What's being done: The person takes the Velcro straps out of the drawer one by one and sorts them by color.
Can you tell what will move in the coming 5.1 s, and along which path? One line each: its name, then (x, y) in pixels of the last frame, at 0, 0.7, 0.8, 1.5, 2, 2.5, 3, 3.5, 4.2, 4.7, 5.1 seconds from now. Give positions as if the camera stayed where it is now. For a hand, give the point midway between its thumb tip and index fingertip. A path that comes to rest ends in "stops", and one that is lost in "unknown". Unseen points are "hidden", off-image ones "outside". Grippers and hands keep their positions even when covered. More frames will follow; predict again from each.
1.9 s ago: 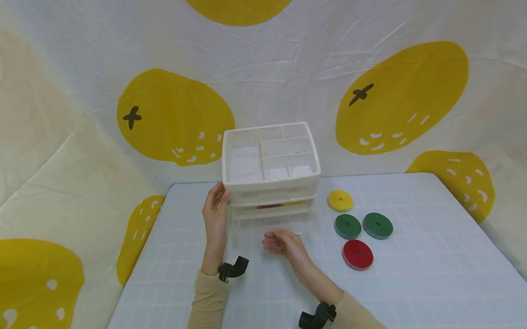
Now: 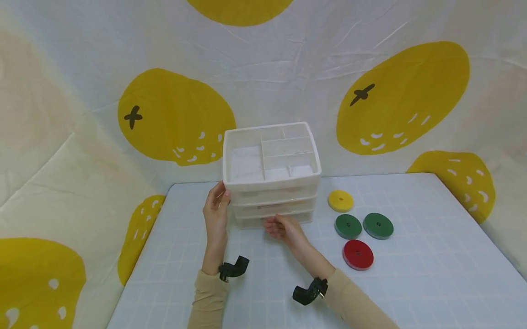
clear plastic drawer: (273, 221) (273, 221) (273, 221) (275, 220) (275, 220) (275, 223) (276, 230) (277, 236) (277, 241) stops
right hand: (270, 220) (272, 228) (272, 228) (272, 223) (273, 224) (273, 232) (274, 242) (275, 249) (275, 260) (276, 266) (275, 273)

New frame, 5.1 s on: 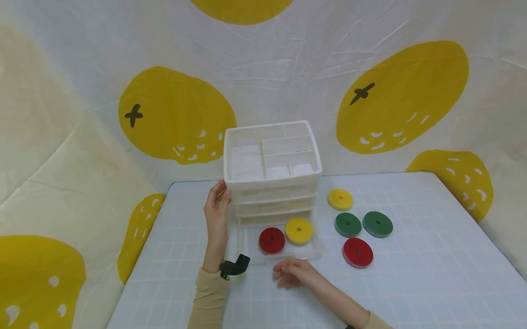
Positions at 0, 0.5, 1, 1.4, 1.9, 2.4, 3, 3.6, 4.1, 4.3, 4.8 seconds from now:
yellow Velcro strap roll: (299, 231) (299, 231) (299, 231) (299, 231) (299, 231) (298, 229) (304, 228) (307, 228) (308, 227) (310, 227) (322, 224)
right hand: (276, 271) (283, 274) (290, 269) (293, 247) (290, 240) (291, 238) (293, 237) (292, 240) (293, 238) (295, 238) (305, 237)

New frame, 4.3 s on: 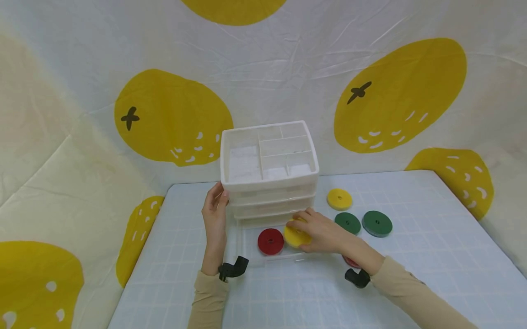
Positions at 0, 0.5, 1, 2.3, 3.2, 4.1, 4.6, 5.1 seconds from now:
yellow Velcro strap roll: (297, 234) (308, 233) (324, 228) (361, 201) (364, 197) stops
right hand: (293, 239) (303, 238) (320, 234) (360, 202) stops

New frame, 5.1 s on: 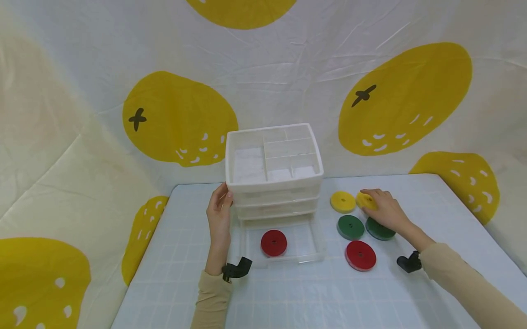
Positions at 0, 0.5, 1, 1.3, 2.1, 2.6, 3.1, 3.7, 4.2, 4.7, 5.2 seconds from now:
red Velcro strap roll: (273, 243) (273, 243) (273, 243) (273, 243) (273, 243) (273, 243) (273, 243) (274, 243) (276, 241) (287, 235) (301, 232)
right hand: (364, 201) (355, 209) (336, 219) (325, 225) (295, 235) (282, 244) (272, 248) (269, 250) (272, 249) (282, 242) (297, 238)

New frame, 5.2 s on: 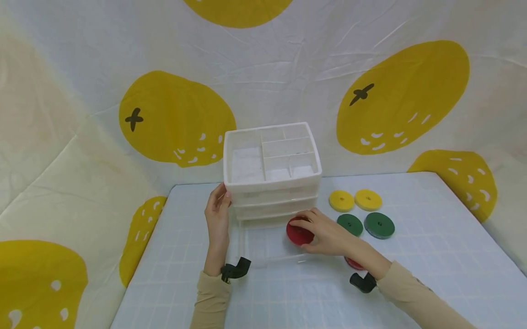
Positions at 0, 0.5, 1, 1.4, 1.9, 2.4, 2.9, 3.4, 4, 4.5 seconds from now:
red Velcro strap roll: (300, 231) (319, 232) (345, 236) (366, 241) (386, 249) (392, 253) stops
right hand: (296, 238) (316, 238) (343, 241) (363, 245) (382, 251) (389, 255) (387, 257) (377, 253) (335, 270) (301, 280)

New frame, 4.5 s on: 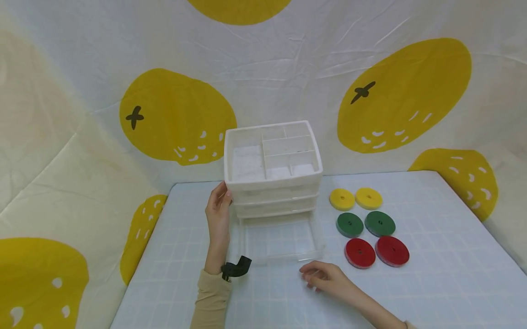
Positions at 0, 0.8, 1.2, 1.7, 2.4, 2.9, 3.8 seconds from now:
clear plastic drawer: (280, 239) (280, 239) (280, 240) (279, 237) (278, 230) (277, 225) (276, 220)
right hand: (302, 278) (280, 267) (278, 263) (277, 259) (276, 242) (275, 233) (274, 226)

